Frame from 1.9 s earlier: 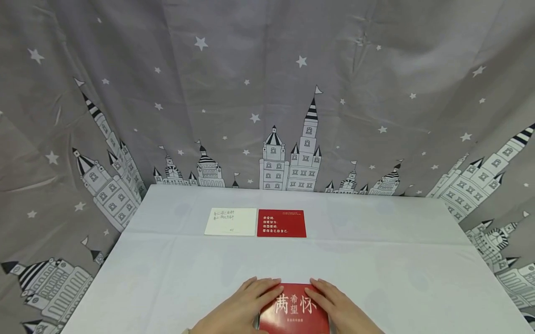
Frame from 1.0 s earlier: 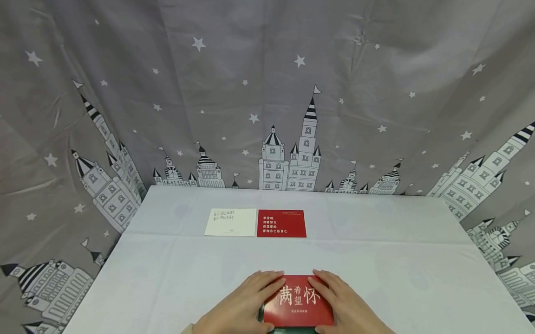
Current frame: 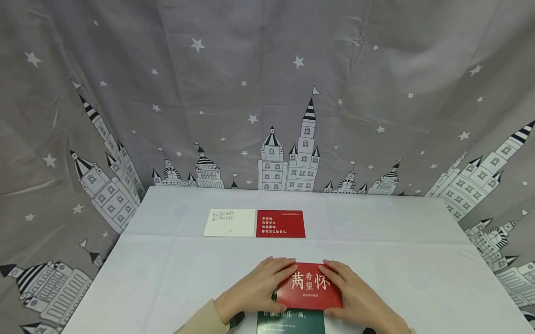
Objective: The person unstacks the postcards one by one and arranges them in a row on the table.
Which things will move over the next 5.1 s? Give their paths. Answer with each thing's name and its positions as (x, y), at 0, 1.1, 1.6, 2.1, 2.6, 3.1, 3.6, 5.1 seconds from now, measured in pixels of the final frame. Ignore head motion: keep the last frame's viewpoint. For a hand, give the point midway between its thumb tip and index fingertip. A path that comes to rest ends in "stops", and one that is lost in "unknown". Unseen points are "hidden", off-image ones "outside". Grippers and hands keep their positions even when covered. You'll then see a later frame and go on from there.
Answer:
red postcard with large characters: (309, 286) (320, 270) (323, 263) (325, 257) (329, 252) (330, 247) (332, 241) (333, 229)
left hand: (282, 285) (293, 270) (297, 262) (299, 256) (303, 250) unknown
right hand: (310, 288) (321, 271) (323, 264) (326, 258) (329, 253) (330, 248) (331, 242) unknown

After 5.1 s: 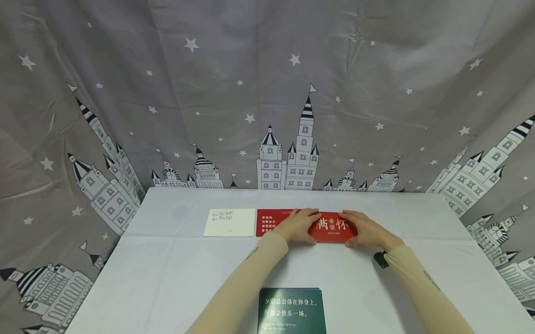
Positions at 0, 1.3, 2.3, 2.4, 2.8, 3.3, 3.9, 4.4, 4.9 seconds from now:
left hand: (309, 227) (309, 223) (306, 223) (305, 223) (306, 225) (307, 229) (301, 236) (294, 245) (286, 257)

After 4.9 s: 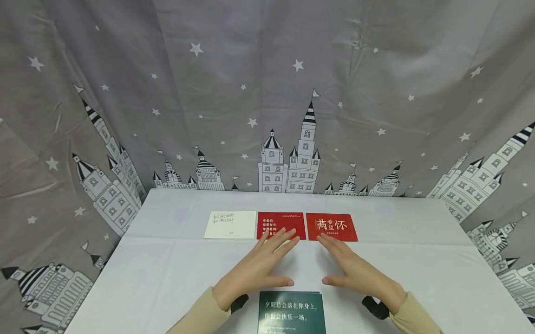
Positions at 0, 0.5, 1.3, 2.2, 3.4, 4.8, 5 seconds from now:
green postcard: (292, 315) (292, 315) (292, 315) (292, 315) (291, 314) (285, 310) (281, 308)
left hand: (287, 260) (280, 280) (278, 309) (275, 322) (273, 323) (262, 313) (257, 311)
right hand: (309, 258) (304, 276) (295, 301) (290, 316) (293, 320) (286, 316) (283, 311)

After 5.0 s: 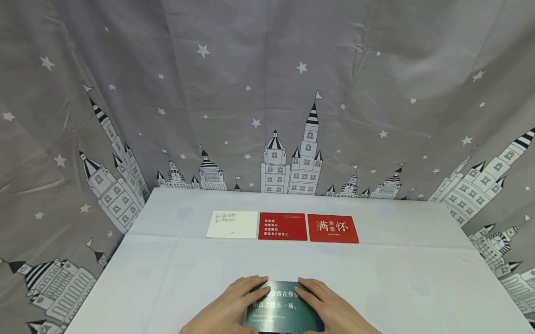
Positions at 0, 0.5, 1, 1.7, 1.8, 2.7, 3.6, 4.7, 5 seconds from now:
green postcard: (282, 307) (272, 302) (261, 297) (246, 289) (243, 288) (229, 280) (218, 275) (205, 271) (202, 269)
left hand: (258, 310) (247, 304) (235, 299) (221, 292) (219, 292) (206, 282) (194, 276) (182, 271) (180, 270)
right hand: (284, 311) (276, 304) (266, 299) (252, 290) (251, 289) (237, 280) (226, 274) (213, 270) (211, 269)

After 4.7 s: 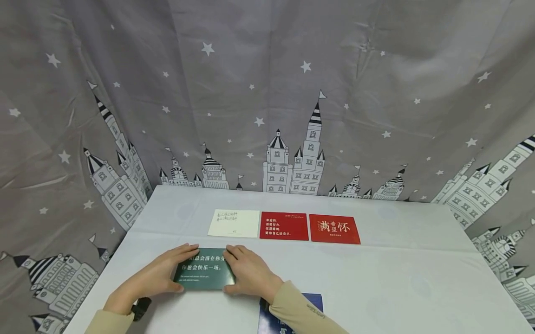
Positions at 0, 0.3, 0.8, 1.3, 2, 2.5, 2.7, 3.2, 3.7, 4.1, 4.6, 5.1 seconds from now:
green postcard: (206, 269) (204, 267) (199, 264) stops
left hand: (183, 269) (182, 268) (178, 264) (177, 261) (178, 261) (178, 261) (181, 260) (192, 260) (205, 261) (218, 264) (232, 274) (244, 287)
right hand: (214, 268) (212, 267) (207, 264) (206, 262) (206, 263) (207, 262) (210, 261) (223, 259) (238, 261) (249, 265) (268, 275) (282, 281)

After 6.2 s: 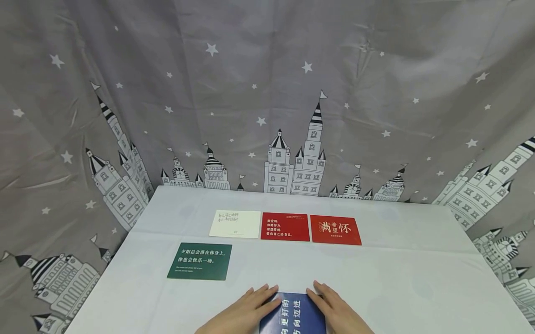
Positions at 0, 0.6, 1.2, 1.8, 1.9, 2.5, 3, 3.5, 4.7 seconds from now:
blue postcard: (293, 316) (293, 316) (292, 316) (292, 316) (292, 316) (287, 312) (282, 306) (275, 298) (265, 280)
left hand: (272, 324) (274, 325) (273, 325) (272, 326) (272, 326) (269, 321) (263, 310) (249, 298) (237, 279)
right hand: (294, 315) (294, 319) (294, 324) (296, 323) (296, 323) (293, 318) (288, 311) (282, 302) (273, 282)

